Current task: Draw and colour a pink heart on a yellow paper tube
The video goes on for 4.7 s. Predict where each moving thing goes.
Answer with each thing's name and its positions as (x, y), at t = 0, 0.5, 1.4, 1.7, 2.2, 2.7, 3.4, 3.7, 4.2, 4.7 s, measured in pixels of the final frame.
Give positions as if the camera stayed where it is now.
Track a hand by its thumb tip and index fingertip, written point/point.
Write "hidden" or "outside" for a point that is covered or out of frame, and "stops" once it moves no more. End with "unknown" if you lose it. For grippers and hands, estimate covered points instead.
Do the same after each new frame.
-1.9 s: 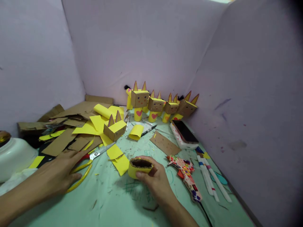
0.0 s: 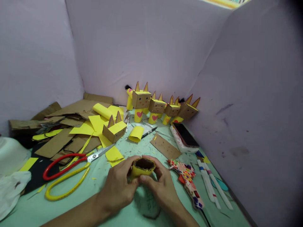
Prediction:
wide yellow paper tube: (143, 169) (124, 158) (131, 153) (134, 154) (134, 154) (132, 156) (133, 158) (131, 159) (137, 168) (137, 168)
narrow yellow paper tube: (136, 134) (135, 134) (145, 155) (147, 155) (147, 152) (153, 147) (138, 126) stops
left hand: (140, 175)/(143, 161) (125, 162)/(125, 149) (132, 156)/(131, 143) (137, 162)/(137, 143) (139, 163)/(137, 149) (138, 166)/(136, 153) (134, 172)/(135, 155) (136, 175)/(136, 161) (142, 177)/(146, 161) (144, 172)/(142, 162)
right hand: (139, 176)/(141, 158) (135, 127)/(144, 126) (144, 158)/(151, 138) (136, 163)/(145, 141) (140, 160)/(145, 141) (144, 150)/(151, 138) (133, 129)/(140, 118) (144, 132)/(150, 124) (152, 153)/(141, 151) (143, 163)/(141, 155)

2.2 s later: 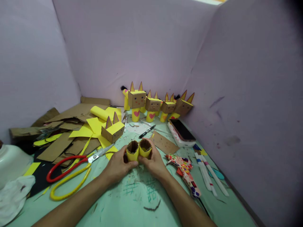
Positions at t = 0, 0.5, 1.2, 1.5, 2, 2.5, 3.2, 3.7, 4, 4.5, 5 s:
wide yellow paper tube: (133, 152) (130, 154) (131, 156) (129, 157) (135, 165) (135, 165) (138, 163) (137, 163) (138, 166) (138, 176) (131, 165)
narrow yellow paper tube: (145, 149) (150, 144) (136, 125) stops
left hand: (137, 161)/(135, 148) (136, 163)/(134, 151) (133, 169)/(133, 153) (134, 171)/(134, 158) (139, 172)/(144, 157) (141, 168)/(140, 159) (137, 164)/(134, 161) (136, 170)/(135, 168) (135, 173)/(134, 169) (141, 175)/(138, 173) (131, 164)/(130, 160)
right hand: (138, 157)/(142, 139) (141, 147)/(147, 135) (131, 129)/(137, 117) (139, 130)/(146, 122) (148, 149)/(138, 149) (140, 159)/(139, 152) (137, 163)/(138, 165) (134, 168)/(134, 157) (136, 167)/(135, 159) (135, 171)/(135, 169) (135, 129)/(144, 117)

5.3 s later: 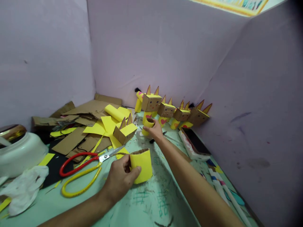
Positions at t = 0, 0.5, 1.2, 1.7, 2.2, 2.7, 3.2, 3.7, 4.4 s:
wide yellow paper tube: (141, 166) (146, 163) (151, 167) (151, 171) (153, 173) (154, 193) (154, 193) (144, 173) (152, 178)
narrow yellow paper tube: (148, 127) (162, 169) (164, 167) (163, 169) (168, 173) (170, 194) (170, 194) (155, 131) (141, 128)
left hand: (142, 167)/(138, 163) (146, 171)/(141, 167) (153, 185)/(152, 157) (151, 189)/(153, 174) (155, 193)/(155, 166) (155, 218)/(159, 190) (155, 220)/(158, 193) (145, 179)/(145, 174) (157, 182)/(151, 182)
right hand: (144, 126)/(149, 119) (156, 178)/(163, 160) (157, 178)/(160, 161) (156, 184)/(157, 167) (161, 186)/(165, 160) (161, 211)/(163, 185) (160, 209)/(162, 186) (151, 126)/(153, 128) (154, 167)/(150, 163)

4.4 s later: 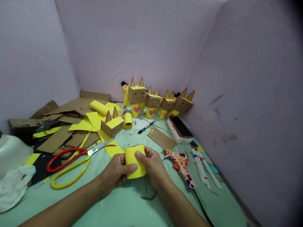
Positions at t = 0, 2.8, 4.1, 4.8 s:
teal heart template: (214, 169) (209, 166) (138, 162) (133, 160)
right hand: (135, 151)/(134, 149) (220, 172)/(211, 168) (137, 160)/(138, 160) (139, 158)/(130, 152)

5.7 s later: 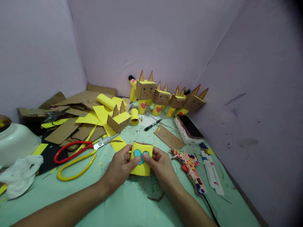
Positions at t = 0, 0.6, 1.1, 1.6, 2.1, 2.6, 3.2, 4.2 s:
left hand: (145, 156)/(142, 149) (145, 159)/(141, 152) (146, 159)/(142, 152) (146, 158)/(144, 160) (146, 158)/(143, 160) (147, 159)/(144, 159) (147, 159)/(143, 159) (144, 156)/(141, 155)
right hand: (141, 156)/(141, 150) (140, 157)/(141, 149) (140, 158)/(140, 149) (141, 158)/(141, 149) (143, 153)/(141, 149) (142, 155)/(141, 151) (143, 153)/(141, 152) (163, 154)/(162, 143)

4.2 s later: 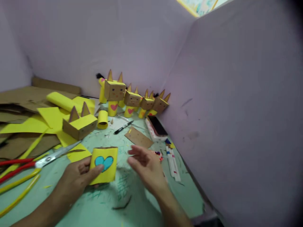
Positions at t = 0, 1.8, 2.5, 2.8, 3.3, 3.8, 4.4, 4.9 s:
wide yellow paper tube: (104, 166) (105, 171) (100, 184) (101, 189) (99, 185) (94, 159) (106, 170) (110, 170)
teal heart template: (104, 163) (101, 169) (98, 174) (100, 177) (96, 175) (91, 152) (103, 167) (109, 167)
white marker with pink band: (176, 165) (157, 190) (110, 200) (112, 204) (113, 195) (131, 174) (176, 157) (158, 152)
left hand: (110, 163)/(107, 163) (106, 170)/(111, 162) (104, 175)/(105, 180) (105, 180)/(107, 184) (103, 177)/(105, 179) (96, 161)/(92, 164) (110, 169)/(105, 173) (115, 167)/(111, 169)
right hand: (130, 158)/(131, 147) (156, 179)/(147, 178) (109, 194)/(109, 221) (110, 200)/(110, 225) (109, 201)/(115, 211) (118, 183)/(128, 187) (169, 164)/(170, 161) (143, 159)/(149, 157)

